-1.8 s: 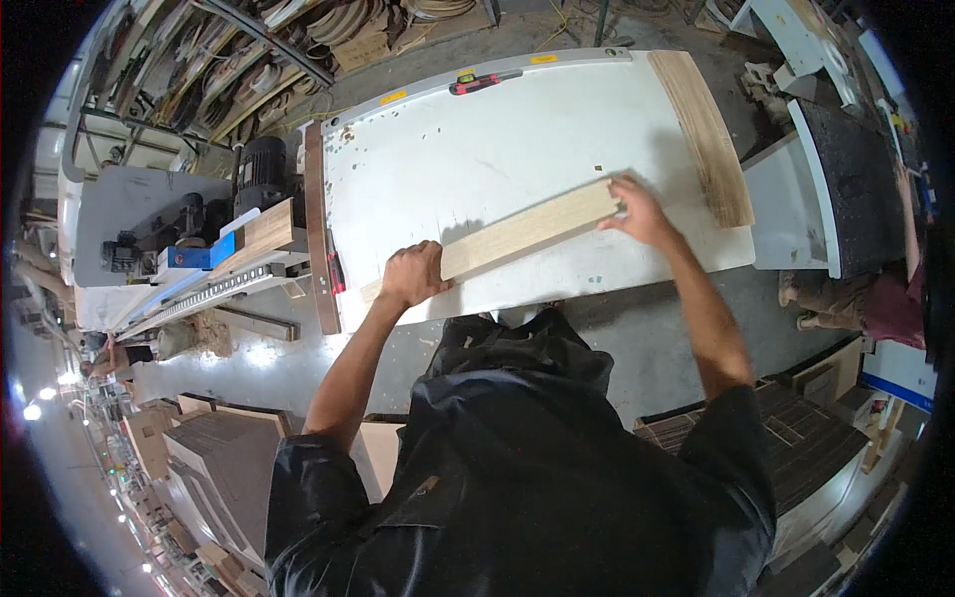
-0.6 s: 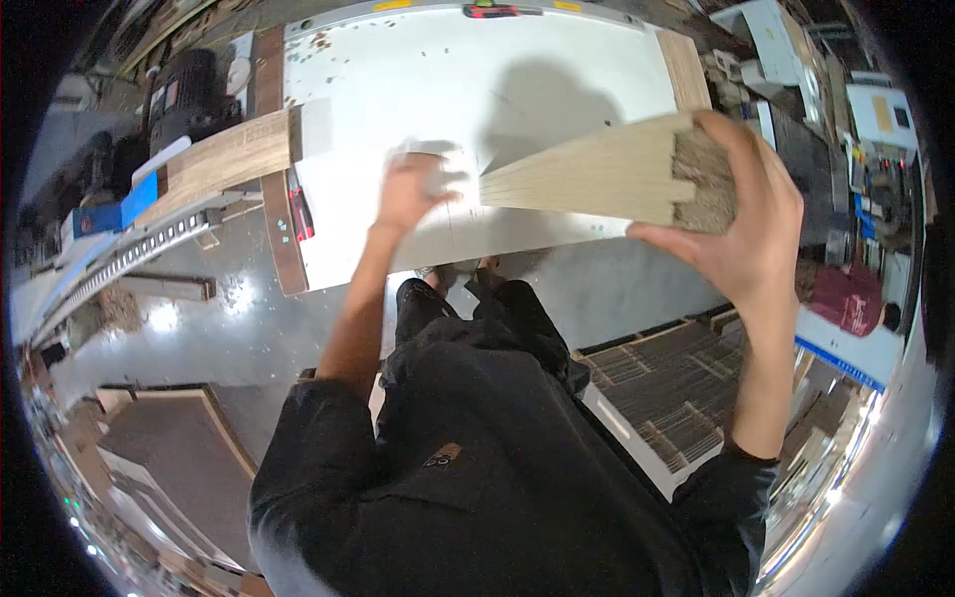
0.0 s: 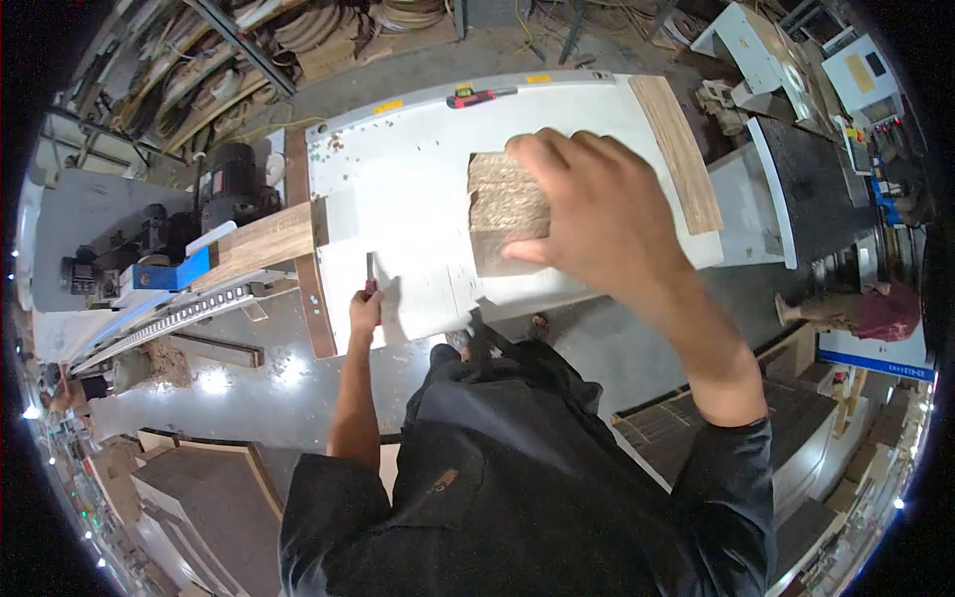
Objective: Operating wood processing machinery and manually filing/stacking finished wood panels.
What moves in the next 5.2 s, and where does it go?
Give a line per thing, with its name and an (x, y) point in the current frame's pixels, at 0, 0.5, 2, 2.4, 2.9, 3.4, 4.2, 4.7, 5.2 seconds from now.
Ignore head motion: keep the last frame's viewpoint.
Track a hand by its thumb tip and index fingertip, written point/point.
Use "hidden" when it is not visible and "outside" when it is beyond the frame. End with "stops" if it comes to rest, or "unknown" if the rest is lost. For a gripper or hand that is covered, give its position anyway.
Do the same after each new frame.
bundle of wood-grain panels: (507, 212) (479, 196) (496, 229) (493, 231) (485, 242) (496, 224) (560, 226) (436, 414) (435, 535)
hand file with red and black handle: (370, 281) (418, 176) (485, 268) (463, 257) (360, 171) (400, 272) (363, 289) (363, 289) hidden
left hand: (381, 292)/(374, 294) (388, 137)/(427, 154) (469, 313)/(447, 244) (444, 306)/(424, 244) (367, 187)/(348, 163) (408, 283)/(394, 275) (492, 297)/(481, 259) (391, 514)/(389, 504) (491, 582)/(491, 577)
right hand: (517, 248)/(523, 153) (510, 220)/(515, 154) (513, 243)/(522, 173) (515, 244)/(524, 174) (515, 251)/(522, 188) (518, 246)/(528, 174) (626, 220)/(648, 139) (459, 272)/(459, 255) (345, 482)/(342, 472)

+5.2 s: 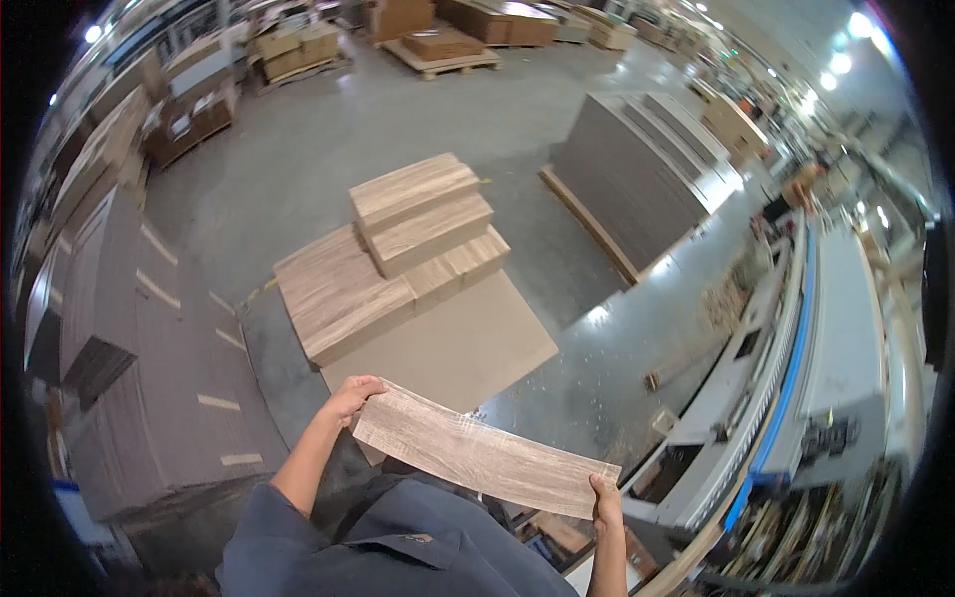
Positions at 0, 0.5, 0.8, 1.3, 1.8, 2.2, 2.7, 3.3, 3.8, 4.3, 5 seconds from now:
bundle of wood-grain panels: (485, 452) (466, 336) (452, 267) (432, 244) stops
left hand: (387, 385)/(388, 389) (361, 301)/(364, 307) (365, 265)/(370, 272) (360, 244)/(358, 258) (370, 257)/(379, 270) (371, 248)/(379, 256) (367, 248)/(361, 262) (366, 250)/(368, 263) (365, 253)/(364, 267) (362, 218)/(355, 226) (364, 222)/(361, 227)
right hand: (594, 475)/(594, 468) (568, 307)/(570, 314) (511, 227)/(519, 239) (475, 206)/(487, 216) (479, 209)/(473, 226) (481, 200)/(472, 208) (480, 201)/(487, 209) (479, 201)/(484, 207) (480, 202)/(486, 210) (469, 181)/(476, 181) (471, 182)/(478, 182)

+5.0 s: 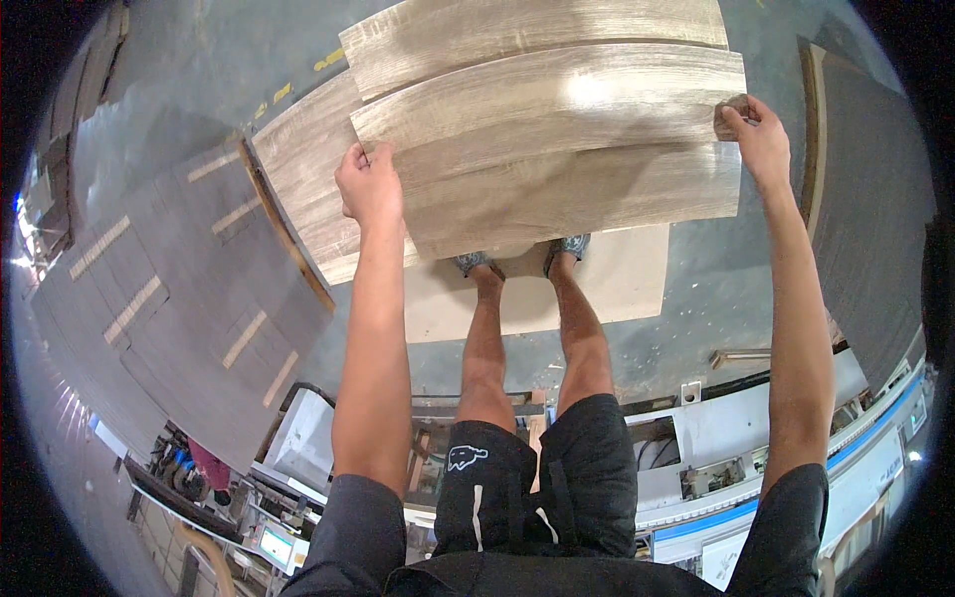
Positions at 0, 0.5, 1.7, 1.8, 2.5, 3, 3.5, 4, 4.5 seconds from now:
single wood-grain panel: (522, 27) (518, 62) (520, 30) (517, 30) (526, 32) (513, 24) (508, 21) (303, 197) (356, 288)
left hand: (385, 145)/(380, 147) (343, 50)/(337, 61) (357, 66)/(348, 72) (356, 67)/(347, 73) (408, 23)/(363, 20) (385, 69)/(321, 23) (360, 102)/(373, 10) (357, 303)/(278, 265) (405, 366)/(330, 337)
right hand: (725, 106)/(737, 100) (731, 34)/(726, 39) (703, 21)/(706, 29) (703, 21)/(706, 29) (696, 18)/(705, 14) (637, 25)/(656, 12) outside outside (421, 31)/outside

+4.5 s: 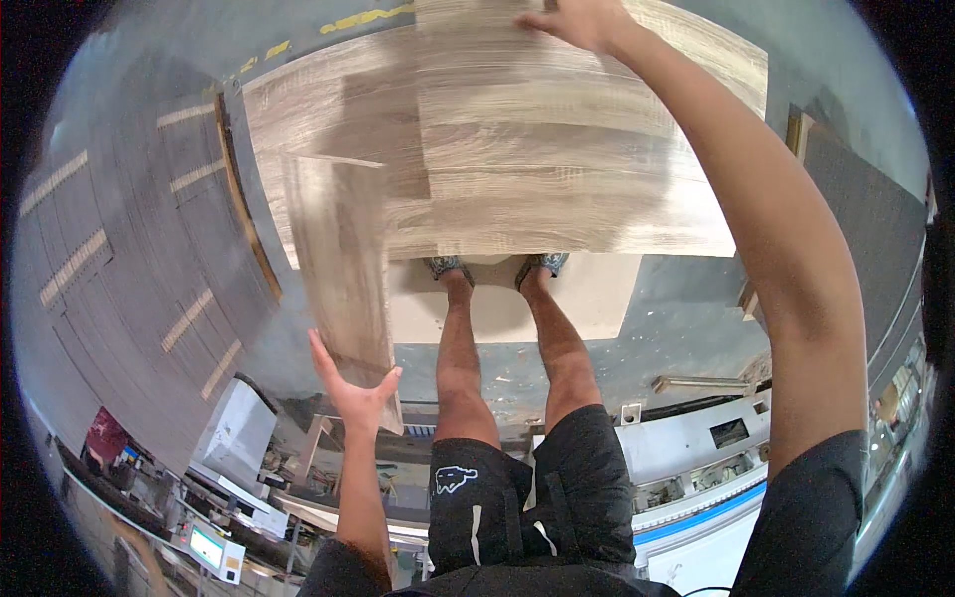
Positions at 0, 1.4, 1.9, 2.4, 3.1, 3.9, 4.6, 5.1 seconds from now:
single wood-grain panel: (345, 276) (423, 317) (572, 262) (574, 234) (567, 218) (553, 223) (540, 235) hidden
left hand: (396, 371)/(310, 331) (404, 371)/(354, 342) (543, 282)/(567, 239) (462, 220)/(429, 210) (473, 214)/(450, 203) (447, 208)/(429, 198) (407, 423)/(403, 413) (412, 513)/(408, 506)
right hand: (511, 12)/outside (473, 384)/(483, 341) (621, 277)/(612, 267) (663, 220)/(688, 217) (670, 202)/(679, 192) (672, 199)/(684, 189) (612, 394)/(625, 375) (457, 443)/(457, 426)

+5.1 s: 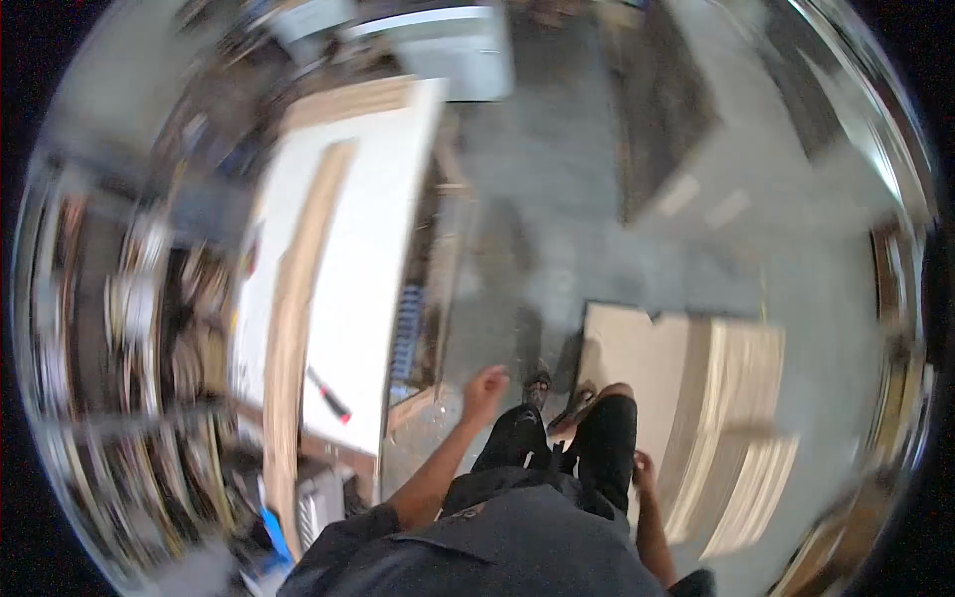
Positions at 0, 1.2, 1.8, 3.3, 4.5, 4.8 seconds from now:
bundle of wood-grain panels: (303, 269) (279, 287) (289, 339) (307, 257) (327, 301) (323, 277)
single wood-grain panel: hidden hidden (253, 451) (253, 451) (280, 450) (275, 365)
left hand: (504, 380)/(502, 369) (312, 303)/(275, 292) (284, 397)/(276, 399) (312, 310)/(311, 323) (284, 424)/(275, 427) (283, 335)/(284, 343)
right hand: (632, 452)/(635, 448) (558, 176)/(557, 185) (512, 261)/(516, 261) (342, 248)/(316, 251) (367, 277)/(349, 276) (347, 281)/(333, 285)

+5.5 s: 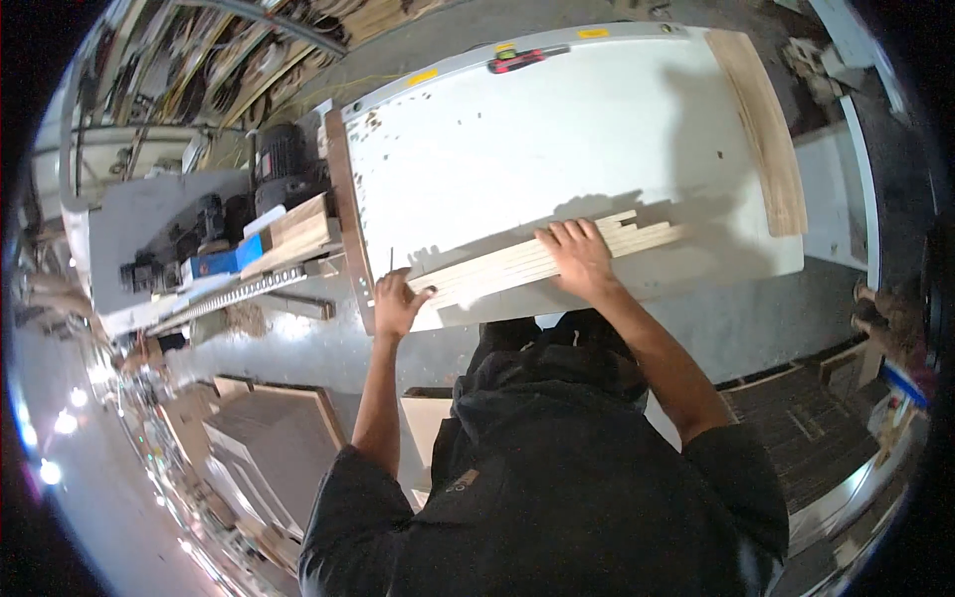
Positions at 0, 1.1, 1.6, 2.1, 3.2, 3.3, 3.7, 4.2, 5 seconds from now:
hand file with red and black handle: (391, 266) (391, 266) (391, 266) (391, 266) (391, 266) (391, 266) (391, 266) (391, 266) (361, 272)
bundle of wood-grain panels: (515, 266) (584, 246) (577, 244) (576, 244) (600, 258) (604, 274) (527, 294) (540, 280) (408, 331)
left hand: (427, 290)/(407, 270) (419, 296)/(426, 271) (423, 292)/(425, 269) (425, 292)/(422, 271) (537, 295)/(514, 253) (544, 296)/(521, 252) (536, 299)/(516, 254) (525, 287)/(514, 244) (339, 286)/(369, 264)
right hand: (557, 267)/(543, 225) (695, 238)/(721, 191) (662, 249)/(673, 212) (661, 244)/(669, 214) (762, 276)/(761, 203) (769, 318)/(770, 218) (553, 424)/(511, 326) (530, 375)/(495, 275) (444, 352)/(408, 288)

